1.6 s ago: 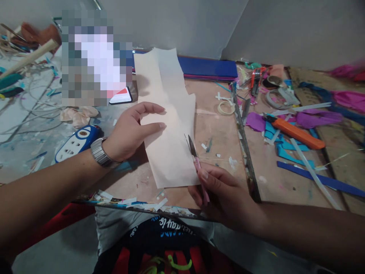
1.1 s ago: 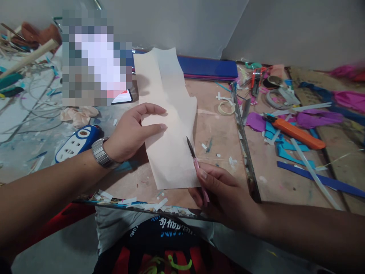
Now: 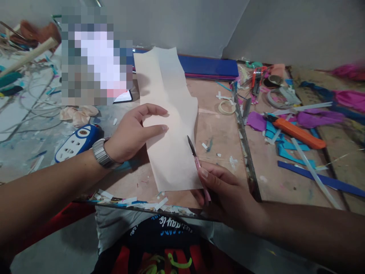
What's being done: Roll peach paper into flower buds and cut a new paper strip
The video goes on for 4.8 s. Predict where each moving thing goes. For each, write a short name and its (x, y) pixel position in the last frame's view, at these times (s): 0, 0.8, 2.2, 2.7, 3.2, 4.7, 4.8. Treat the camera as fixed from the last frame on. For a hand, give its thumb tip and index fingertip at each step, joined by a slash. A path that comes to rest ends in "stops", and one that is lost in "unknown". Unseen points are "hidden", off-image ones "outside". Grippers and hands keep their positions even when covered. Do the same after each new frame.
peach paper sheet: (169, 119) (169, 120) (172, 123) (173, 124) (173, 123) (175, 127) (175, 127)
left hand: (169, 128)/(166, 115) (169, 127)/(165, 114) (172, 130)/(169, 117) (172, 132)/(170, 118) (172, 131)/(169, 118) (174, 135)/(172, 121) (174, 135)/(172, 122)

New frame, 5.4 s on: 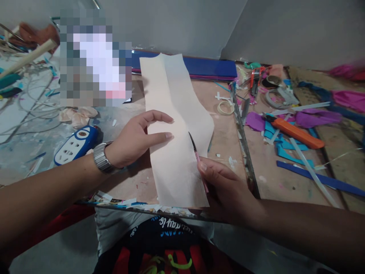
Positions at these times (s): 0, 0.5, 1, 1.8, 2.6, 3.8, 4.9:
peach paper sheet: (176, 129) (175, 131) (175, 134) (176, 134) (177, 137) stops
right hand: (194, 162)/(192, 175) (196, 161)/(200, 180) (198, 162)/(207, 183) (196, 162)/(202, 181) (198, 160)/(206, 181) (201, 161)/(207, 185) (199, 161)/(204, 180)

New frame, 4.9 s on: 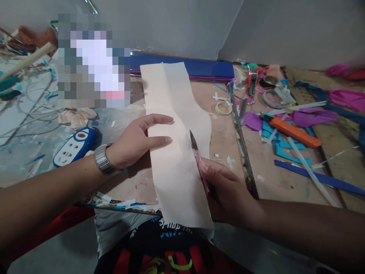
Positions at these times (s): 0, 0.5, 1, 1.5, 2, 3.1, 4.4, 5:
peach paper sheet: (176, 140) (174, 140) (175, 140) (176, 141) (178, 142) (177, 142) (180, 141) (180, 155)
pink thread snips: (199, 160) (198, 160) (198, 160) (200, 160) (200, 159) (200, 159) (200, 158) (204, 176)
right hand: (197, 161)/(202, 180) (197, 161)/(204, 183) (196, 160)/(202, 180) (198, 160)/(201, 178) (196, 161)/(194, 172) (195, 162)/(188, 166) (195, 162)/(184, 158) (202, 181)/(194, 190)

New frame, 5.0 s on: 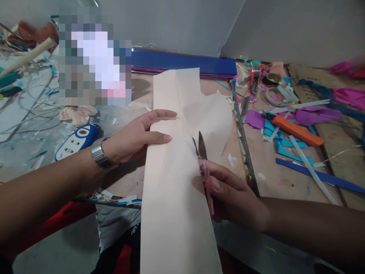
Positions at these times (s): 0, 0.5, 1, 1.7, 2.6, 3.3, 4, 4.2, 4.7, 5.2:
peach paper sheet: (181, 152) (183, 148) (179, 148) (178, 144) (180, 145) stops
pink thread snips: (206, 173) (199, 165) (198, 170) (196, 166) (199, 169) stops
left hand: (174, 140)/(176, 117) (173, 138)/(173, 117) (177, 141)/(175, 124) (175, 133)/(172, 112) (175, 136)/(175, 115) (175, 139)/(177, 122) stops
right hand: (204, 177)/(195, 187) (195, 167)/(197, 179) (195, 167)/(204, 194) (193, 164)/(197, 186) (194, 164)/(201, 191) (195, 167)/(202, 191) (192, 172)/(200, 195) (191, 172)/(199, 194) (192, 171)/(199, 193) (192, 171)/(197, 190)

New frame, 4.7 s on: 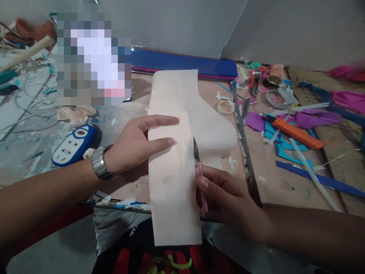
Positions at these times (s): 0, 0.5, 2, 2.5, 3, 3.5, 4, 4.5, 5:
left hand: (178, 140)/(178, 121) (176, 140)/(178, 121) (176, 139)/(177, 121) (177, 140)/(178, 121) (178, 146)/(181, 127) stops
right hand: (193, 174)/(200, 197) (193, 175)/(198, 194) (195, 173)/(200, 195) (195, 171)/(201, 194) (197, 167)/(201, 191) stops

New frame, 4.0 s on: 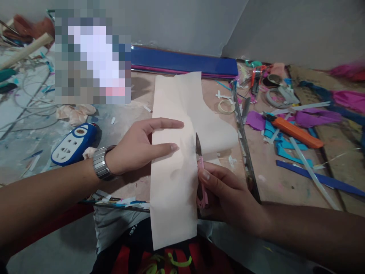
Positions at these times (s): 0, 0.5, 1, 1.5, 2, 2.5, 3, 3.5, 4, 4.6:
left hand: (179, 146)/(183, 126) (179, 145)/(183, 126) (180, 144)/(182, 125) (179, 145)/(182, 125) (178, 145)/(181, 125) (178, 145)/(182, 125) (180, 150)/(184, 128) (182, 153)/(186, 129) (182, 153)/(186, 130) (176, 132)/(178, 117)
right hand: (197, 166)/(203, 193) (196, 166)/(201, 191) (196, 165)/(203, 192) (197, 166)/(201, 188) (199, 168)/(199, 191) (199, 166)/(201, 191) (199, 165)/(200, 187) (201, 162)/(202, 189) (199, 162)/(200, 186) (194, 166)/(199, 191)

